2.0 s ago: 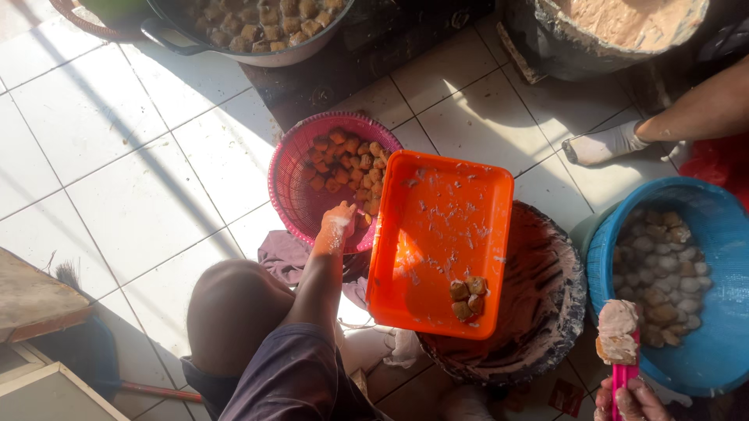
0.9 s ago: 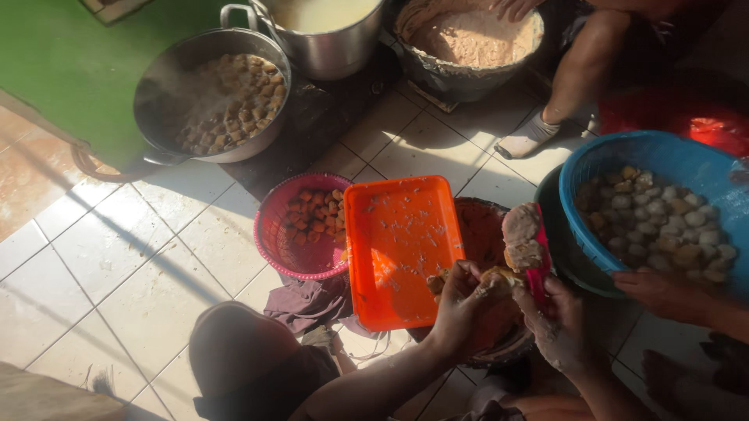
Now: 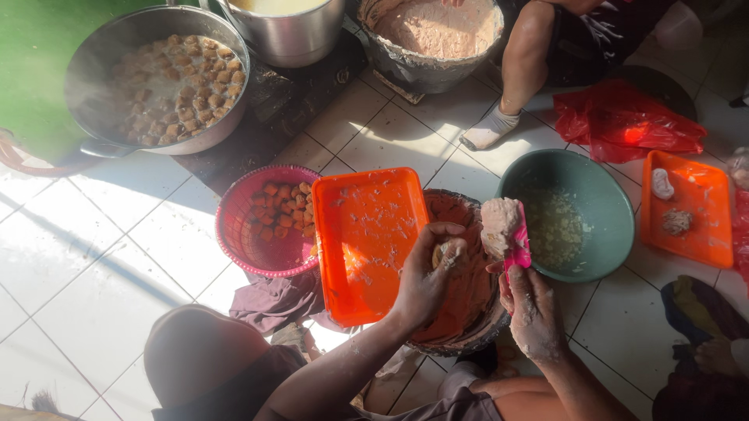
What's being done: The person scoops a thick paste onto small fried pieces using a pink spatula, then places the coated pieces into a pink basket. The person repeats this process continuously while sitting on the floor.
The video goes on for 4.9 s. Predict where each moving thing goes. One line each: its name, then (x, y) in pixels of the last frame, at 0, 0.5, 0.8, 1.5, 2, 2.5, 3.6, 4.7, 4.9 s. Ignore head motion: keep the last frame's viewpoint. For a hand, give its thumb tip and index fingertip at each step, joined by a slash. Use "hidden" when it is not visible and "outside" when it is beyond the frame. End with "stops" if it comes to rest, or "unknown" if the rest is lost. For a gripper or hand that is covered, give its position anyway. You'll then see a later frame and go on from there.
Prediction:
pink spatula: (516, 248) (514, 248) (565, 246) (508, 245) (515, 239) (493, 253) (511, 253) (495, 251) (492, 305)
fried tofu piece: (448, 251) (452, 263) (416, 258) (401, 234) (463, 278) (439, 244) (435, 236) (403, 309) (403, 309)
left hand: (462, 248)/(459, 235) (473, 262)/(465, 259) (404, 259)/(399, 257) (390, 243)/(397, 225) (462, 280)/(464, 271) (445, 239)/(439, 231) (427, 246)/(430, 223) (386, 253)/(382, 246) (328, 220)/(328, 216)
right hand: (516, 267)/(488, 272) (524, 265)/(498, 283) (569, 260)/(539, 285) (486, 280)/(483, 279) (484, 269)/(486, 268) (494, 271)/(470, 279) (515, 277)/(522, 255) (513, 284)/(505, 278) (518, 313)/(513, 306)

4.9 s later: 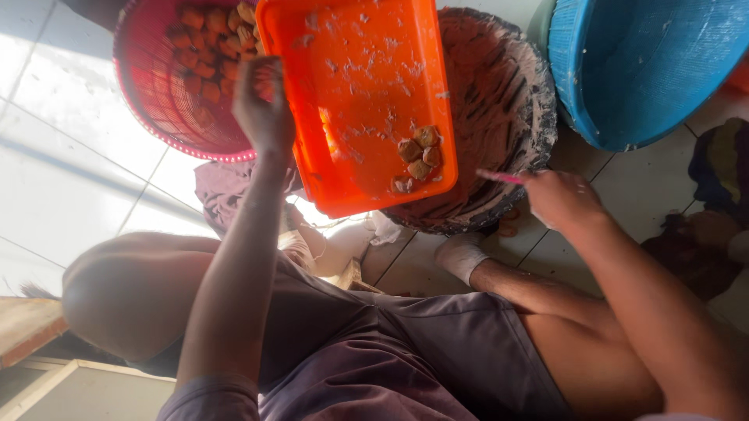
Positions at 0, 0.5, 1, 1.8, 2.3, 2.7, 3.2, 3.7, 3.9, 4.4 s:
pink spatula: (506, 177) (460, 218) (496, 234) (613, 176) (562, 119) (602, 176) (636, 188) (596, 229) (618, 215) (594, 222)
fried tofu piece: hidden hidden hidden hidden (395, 94) (530, 241) (535, 235) (553, 233) (604, 276) (470, 184)
left hand: (277, 71)/(275, 62) (207, 109)/(189, 94) (202, 120)/(190, 105) (214, 85)/(205, 69) (393, 102)/(385, 89) (542, 265)/(530, 246) (544, 235)/(548, 225) (567, 255)/(565, 195) (591, 323)/(609, 214) (497, 212)/(485, 169)
right hand: (538, 189)/(531, 178) (492, 218)/(476, 218) (491, 227)/(489, 234) (478, 189)/(483, 182) (509, 161)/(524, 150) (541, 235)/(550, 216) (565, 244)/(579, 228) (607, 268)/(595, 234) (627, 252)/(631, 217) (625, 255)/(634, 226)

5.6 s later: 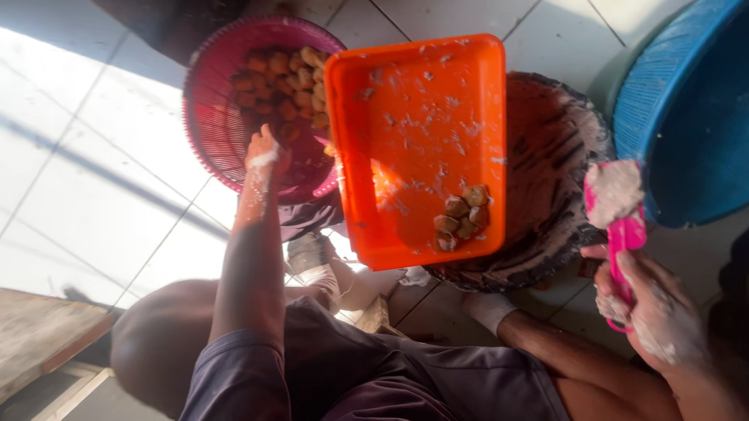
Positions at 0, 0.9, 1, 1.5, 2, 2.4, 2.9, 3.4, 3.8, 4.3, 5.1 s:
pink spatula: (623, 228) (670, 246) (689, 257) (687, 270) (658, 287) (666, 299) (637, 296) (573, 298) (685, 271) (552, 253) (527, 283)
fried tofu piece: hidden (560, 231) (573, 265) (569, 251) (614, 280) (595, 258) (558, 203) (567, 261) (462, 184) stops
left hand: (291, 145)/(269, 126) (565, 254)/(555, 241) (599, 312)/(596, 293) (607, 281)/(606, 270) (659, 364)/(676, 276) (656, 349)/(655, 270) (578, 252)/(631, 226) (618, 324)/(641, 289) (477, 206)/(475, 177) (366, 120)/(366, 100) (258, 139)/(246, 122)
right hand: (630, 260)/(593, 261) (585, 291)/(605, 280) (600, 296)/(615, 281) (634, 302)/(610, 296) (660, 325)/(643, 291) (669, 336)/(689, 305) (657, 338)/(659, 304) (576, 348)/(564, 299) (675, 309)/(633, 288) (590, 275)/(587, 271) (556, 296)/(548, 291)

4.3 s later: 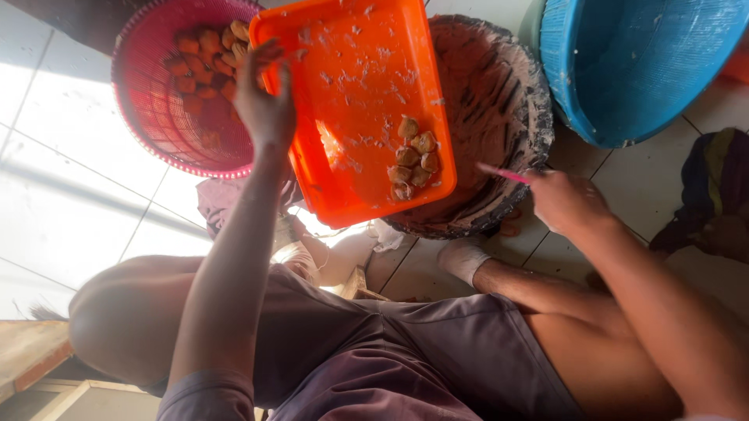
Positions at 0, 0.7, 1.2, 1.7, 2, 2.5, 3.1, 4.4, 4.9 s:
pink spatula: (506, 174) (493, 211) (518, 193) (566, 159) (620, 120) (633, 161) (647, 156) (635, 176) (580, 181)
fried tofu piece: hidden hidden hidden (217, 24) (510, 138) (568, 206) (557, 187) (548, 147) (557, 181)
left hand: (283, 65)/(275, 42) (191, 113)/(173, 97) (224, 112)/(215, 101) (228, 37)/(216, 13) (496, 144)/(506, 121) (560, 226)/(570, 202) (557, 193)/(555, 186) (532, 171)/(580, 126) (559, 203)/(568, 154)
right hand: (542, 188)/(541, 185) (520, 218)/(513, 216) unknown

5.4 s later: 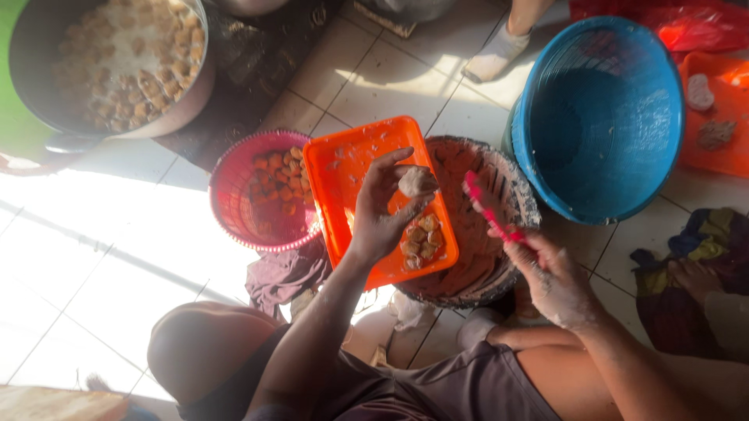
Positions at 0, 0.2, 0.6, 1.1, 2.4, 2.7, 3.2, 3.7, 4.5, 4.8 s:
pink spatula: (488, 212) (502, 204) (539, 214) (495, 277) (561, 237) (540, 202) (527, 204) (559, 205) (533, 214) (535, 221)
fried tofu piece: (415, 181) (411, 207) (420, 210) stops
fried tofu piece: hidden hidden hidden hidden hidden (384, 173) (476, 243) (488, 221) (492, 205) (476, 205)
left hand: (427, 206)/(408, 162) (416, 214)/(404, 189) (430, 210)/(421, 177) (278, 190)/(269, 178) (301, 208)/(294, 211) (371, 191)/(361, 183) (487, 252)/(480, 237) (492, 226)/(495, 223) (492, 242)/(487, 182) (492, 226)/(487, 197)
right hand: (508, 246)/(492, 238) (519, 240)/(498, 232) (538, 239)/(512, 239) (517, 284)/(518, 286) (571, 269)/(563, 270) (524, 243)/(528, 243) (501, 254)/(503, 244) (531, 243)/(527, 241) (553, 235)/(556, 214) (558, 241)/(564, 218)

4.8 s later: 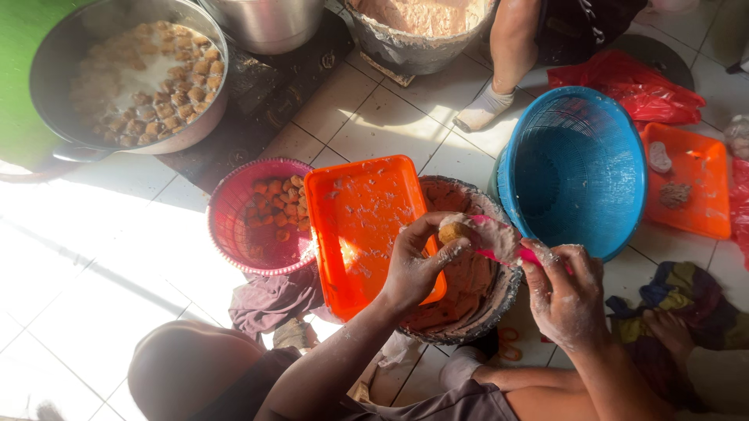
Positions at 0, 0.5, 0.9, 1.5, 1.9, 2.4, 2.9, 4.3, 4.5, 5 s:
pink spatula: (506, 244) (495, 249) (470, 271) (519, 245) (557, 267) (528, 251) (508, 244) (528, 260) (518, 256) (513, 251)
fried tofu piece: (454, 232) (433, 228) (430, 244) (405, 233) (406, 220) stops
fried tofu piece: hidden hidden hidden hidden hidden hidden (342, 195) (479, 247) (486, 244) (491, 249)
left hand: (465, 247)/(462, 221) (446, 238)/(445, 218) (448, 254)/(437, 228) (411, 234)/(399, 223) (301, 224)/(288, 215) (277, 242)/(276, 244) (349, 198)/(349, 191) (472, 247)/(476, 250) (483, 252)/(482, 245) (490, 275)/(484, 238)
right hand: (526, 264)/(531, 242) (514, 276)/(509, 262) (497, 293)/(480, 281) (528, 271)/(503, 269) (558, 272)/(537, 300) (536, 274)/(509, 287) (500, 269)/(485, 282) (537, 277)/(504, 287) (531, 284)/(496, 282) (527, 278)/(528, 251)

